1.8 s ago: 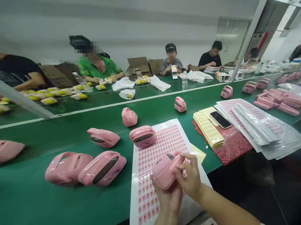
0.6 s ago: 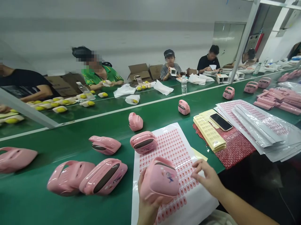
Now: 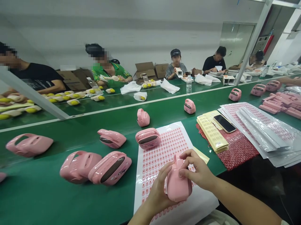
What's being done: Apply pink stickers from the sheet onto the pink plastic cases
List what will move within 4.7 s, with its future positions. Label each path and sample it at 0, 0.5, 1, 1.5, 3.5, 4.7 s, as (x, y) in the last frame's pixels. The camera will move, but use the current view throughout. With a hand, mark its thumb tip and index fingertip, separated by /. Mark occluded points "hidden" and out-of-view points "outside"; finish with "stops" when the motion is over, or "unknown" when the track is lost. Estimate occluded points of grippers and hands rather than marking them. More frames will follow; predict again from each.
pink plastic case with handle: (178, 181) (177, 181) (175, 178) (179, 142) (184, 108) (184, 108)
pink plastic case with handle: (143, 117) (143, 117) (143, 117) (143, 117) (168, 168) (173, 170)
left hand: (178, 198)/(171, 168) (179, 195)/(169, 167) (178, 198)/(171, 169) (173, 155)/(174, 144) (153, 176)/(169, 162) (164, 163)/(168, 157)
right hand: (178, 172)/(182, 175) (180, 175)/(178, 174) (178, 171)/(177, 153) (186, 134)/(193, 135) (193, 156)/(191, 152) (215, 143)/(217, 145)

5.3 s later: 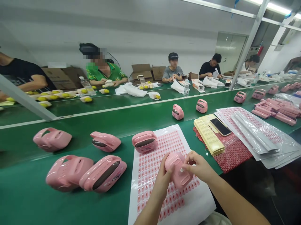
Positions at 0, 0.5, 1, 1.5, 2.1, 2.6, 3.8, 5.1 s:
pink plastic case with handle: (179, 169) (177, 168) (158, 172) (154, 172) (168, 172) (171, 172) (156, 177) (174, 196)
left hand: (173, 162)/(169, 153) (172, 159)/(169, 153) (141, 174)/(152, 161) (138, 174)/(151, 163) (152, 176)/(164, 164) (157, 176)/(170, 162) (140, 183)/(150, 169) (178, 214)/(167, 182)

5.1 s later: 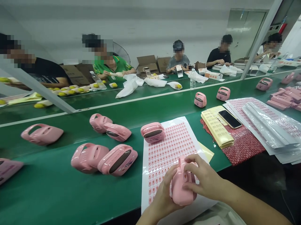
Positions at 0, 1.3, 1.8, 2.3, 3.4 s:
pink plastic case with handle: (182, 184) (185, 180) (185, 180) (185, 184) (176, 103)
left hand: (186, 199)/(175, 171) (188, 203)/(174, 168) (186, 202)/(174, 169) (190, 208)/(178, 176) (181, 145)/(183, 144)
right hand: (186, 186)/(182, 173) (183, 174)/(187, 174) (185, 173)/(188, 174) (184, 171)/(181, 160) (176, 99)/(178, 99)

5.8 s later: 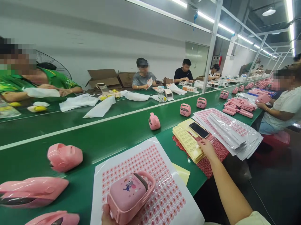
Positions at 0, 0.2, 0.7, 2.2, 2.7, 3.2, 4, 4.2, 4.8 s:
pink plastic case with handle: (130, 196) (138, 196) (152, 187) (120, 211) (120, 209) (140, 205) (142, 210) (142, 210) (139, 217)
left hand: (114, 201)/(128, 185) (119, 194)/(132, 181) (144, 185)/(141, 177) outside/(117, 197) outside/(121, 193) (122, 221)/(142, 190) (129, 218)/(154, 182) (129, 220)/(153, 182) outside/(139, 202)
right hand: (197, 141)/(199, 144) (192, 144)/(194, 148) (158, 182)/(161, 185) (179, 185)/(176, 179) outside (151, 199)/(154, 204) (158, 199)/(155, 209) (157, 200)/(156, 208) (164, 204)/(162, 190)

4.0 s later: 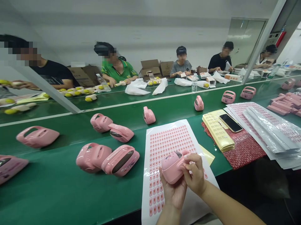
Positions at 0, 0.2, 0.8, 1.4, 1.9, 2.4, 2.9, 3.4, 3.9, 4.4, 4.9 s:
pink plastic case with handle: (174, 166) (175, 167) (171, 170) (164, 172) (182, 185) (184, 185) (187, 188) (183, 181) (184, 110) (184, 108) (184, 106)
pink plastic case with handle: (149, 116) (149, 116) (149, 116) (149, 116) (149, 116) (149, 116) (149, 116) (149, 116) (149, 116) (149, 116) (142, 111)
left hand: (165, 168)/(181, 154) (165, 169)/(181, 154) (158, 173)/(171, 161) (161, 183)/(157, 164) (187, 208)/(177, 173) (189, 208)/(180, 175) (190, 210)/(184, 180) (177, 194)/(174, 161) (182, 145)/(183, 148) (184, 147)/(185, 151) (170, 143)/(171, 133)
right hand: (186, 165)/(183, 170) (185, 165)/(184, 170) (188, 172)/(187, 161) (187, 190)/(187, 195) (181, 171)/(184, 173) (184, 173)/(186, 175) (186, 193)/(183, 159) (192, 158)/(193, 159) (185, 107)/(185, 108) (168, 103)/(172, 102) (166, 116)/(166, 117)

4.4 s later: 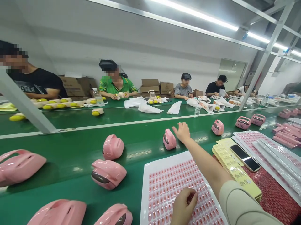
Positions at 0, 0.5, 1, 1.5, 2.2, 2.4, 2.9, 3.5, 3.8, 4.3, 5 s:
pink plastic case with handle: (169, 139) (162, 156) (198, 197) (202, 203) (208, 214) (208, 215) (207, 214) (180, 221) outside outside outside
left hand: (196, 194)/(197, 199) (180, 189)/(177, 170) (192, 210)/(195, 183) unknown
right hand: (174, 129)/(177, 127) (175, 148)/(175, 149) (208, 184)/(207, 188) (244, 178)/(247, 181) (221, 214)/(221, 216) (217, 214)/(215, 216) (217, 217)/(217, 222) (240, 174)/(246, 179) (225, 220)/(222, 212) outside outside

